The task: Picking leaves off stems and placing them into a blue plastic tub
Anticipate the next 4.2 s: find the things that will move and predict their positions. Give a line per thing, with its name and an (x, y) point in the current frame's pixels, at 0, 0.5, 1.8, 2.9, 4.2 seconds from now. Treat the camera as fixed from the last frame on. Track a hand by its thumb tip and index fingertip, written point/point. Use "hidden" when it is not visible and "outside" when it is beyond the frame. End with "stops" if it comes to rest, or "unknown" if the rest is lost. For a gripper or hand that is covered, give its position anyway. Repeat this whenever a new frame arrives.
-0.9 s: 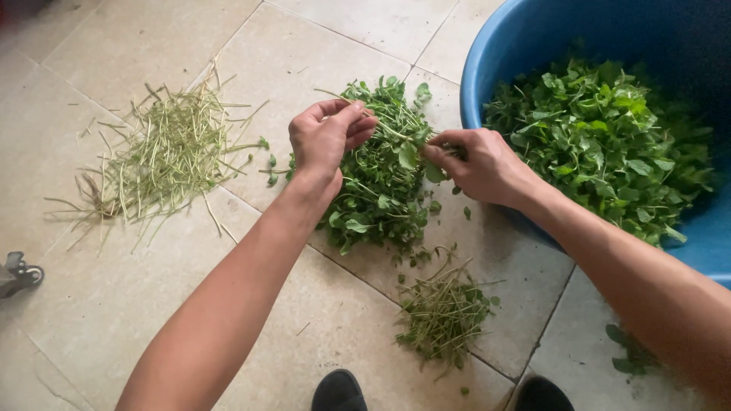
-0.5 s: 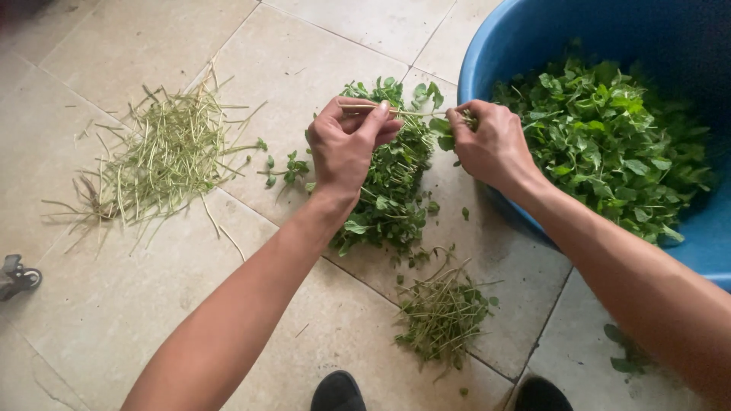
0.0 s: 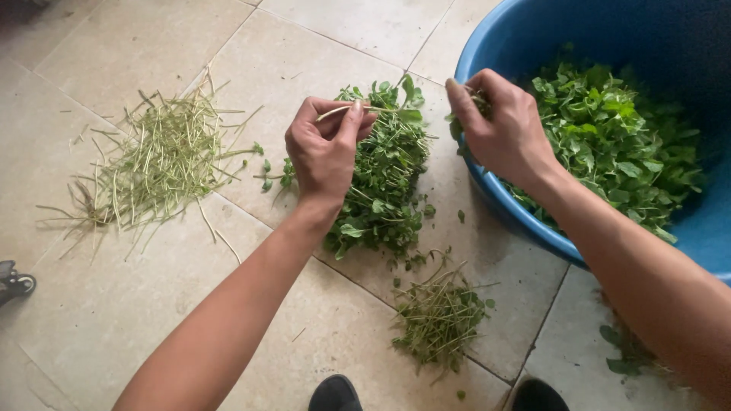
long leafy herb stem: (375, 108) (393, 120) hidden hidden hidden
handful of green leaves: (468, 116) (446, 127) (467, 160) (451, 188) (464, 151)
short herb sprig: hidden hidden (386, 226) (410, 167) (421, 262)
left hand: (359, 108)/(355, 106) (386, 114)/(383, 115) (383, 224)/(382, 220) (391, 173)/(396, 175) (418, 279)/(420, 279)
right hand: (450, 89)/(460, 109) (421, 124)/(422, 115) (440, 126)/(442, 142) (415, 178)/(419, 179) (446, 128)/(439, 135)

